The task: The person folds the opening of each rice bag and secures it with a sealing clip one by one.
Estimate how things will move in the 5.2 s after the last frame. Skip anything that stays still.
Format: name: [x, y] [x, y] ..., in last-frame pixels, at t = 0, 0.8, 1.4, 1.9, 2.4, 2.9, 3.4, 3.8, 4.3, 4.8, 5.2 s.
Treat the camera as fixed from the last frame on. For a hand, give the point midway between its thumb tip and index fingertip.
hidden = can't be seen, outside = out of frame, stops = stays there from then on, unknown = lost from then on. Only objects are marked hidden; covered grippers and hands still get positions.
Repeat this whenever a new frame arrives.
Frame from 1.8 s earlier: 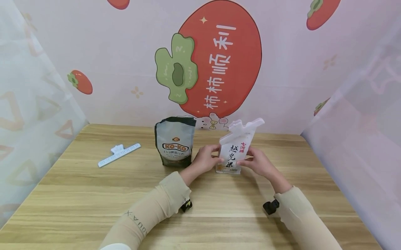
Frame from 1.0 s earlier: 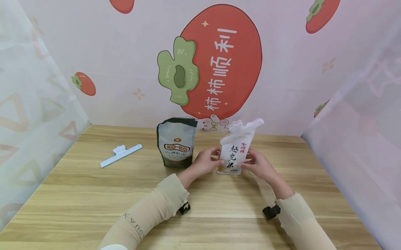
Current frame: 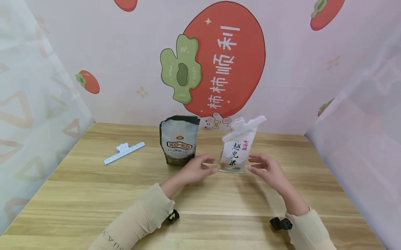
green and pale blue KO-KO rice bag: [179, 141] [179, 141] [179, 141] [179, 141] [180, 141] [180, 141] [181, 142] [186, 145] [191, 152] [195, 158] [198, 162]
left hand: [216, 165] [182, 175] [162, 167] [163, 151] [168, 148] [169, 147] [170, 149] [174, 153] [179, 162] [181, 169] [183, 173]
right hand: [249, 162] [236, 162] [219, 159] [204, 155] [192, 150] [189, 147] [190, 148] [193, 152] [198, 159] [201, 166] [204, 170]

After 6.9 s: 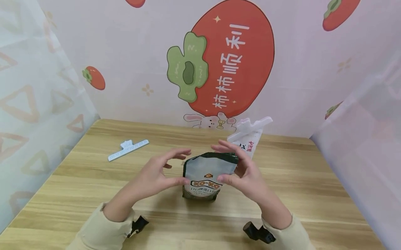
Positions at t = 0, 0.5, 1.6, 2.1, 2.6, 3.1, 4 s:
left hand: [191, 167] [196, 160] [195, 161] [194, 162] [195, 165] [195, 164] [199, 162]
right hand: [217, 160] [207, 156] [205, 157] [202, 159] [202, 159] [205, 159] [206, 161]

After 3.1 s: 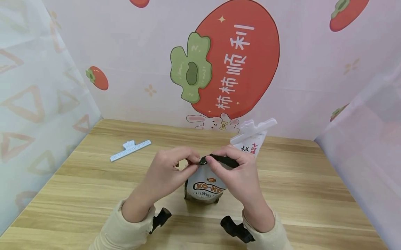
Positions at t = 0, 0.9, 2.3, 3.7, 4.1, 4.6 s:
left hand: [198, 166] [203, 165] [206, 168] [194, 171] [194, 171] [189, 173]

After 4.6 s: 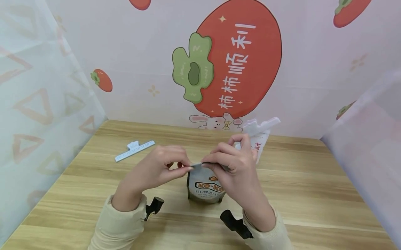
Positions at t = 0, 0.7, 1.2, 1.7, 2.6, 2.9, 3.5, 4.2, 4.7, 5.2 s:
light blue sealing clip: [135, 149] [135, 149] [135, 149] [135, 149] [135, 149] [135, 149] [134, 148] [141, 148] [149, 144] [152, 147]
left hand: [190, 172] [188, 172] [181, 168] [153, 148] [136, 144] [134, 145] [132, 146] [141, 147] [150, 145] [152, 150]

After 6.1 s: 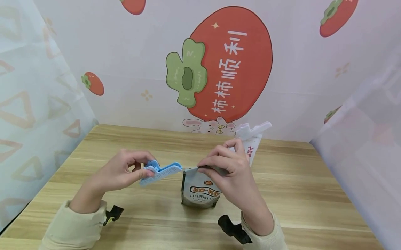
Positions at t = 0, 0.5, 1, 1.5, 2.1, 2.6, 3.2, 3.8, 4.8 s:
light blue sealing clip: [158, 172] [160, 173] [164, 174] [167, 175] [172, 173] [172, 173] [176, 172] [178, 170] [192, 166]
left hand: [154, 175] [156, 176] [162, 177] [165, 179] [169, 177] [170, 177] [175, 175] [178, 173] [189, 168]
right hand: [198, 171] [198, 171] [198, 171] [198, 170] [198, 170] [218, 166] [219, 167] [218, 166] [215, 167]

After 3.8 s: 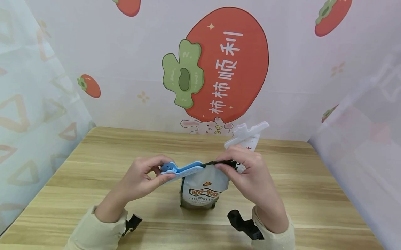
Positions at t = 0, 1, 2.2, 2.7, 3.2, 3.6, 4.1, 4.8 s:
green and pale blue KO-KO rice bag: [203, 185] [202, 186] [202, 187] [203, 187] [203, 187] [203, 187] [203, 186] [197, 178]
light blue sealing clip: [175, 172] [189, 167] [190, 166] [190, 168] [190, 168] [189, 167] [189, 167] [182, 159]
left hand: [175, 174] [185, 169] [184, 170] [173, 178] [178, 190] [185, 190] [187, 189] [181, 182]
right hand: [215, 167] [212, 168] [218, 171] [226, 179] [218, 192] [214, 196] [211, 195] [206, 186]

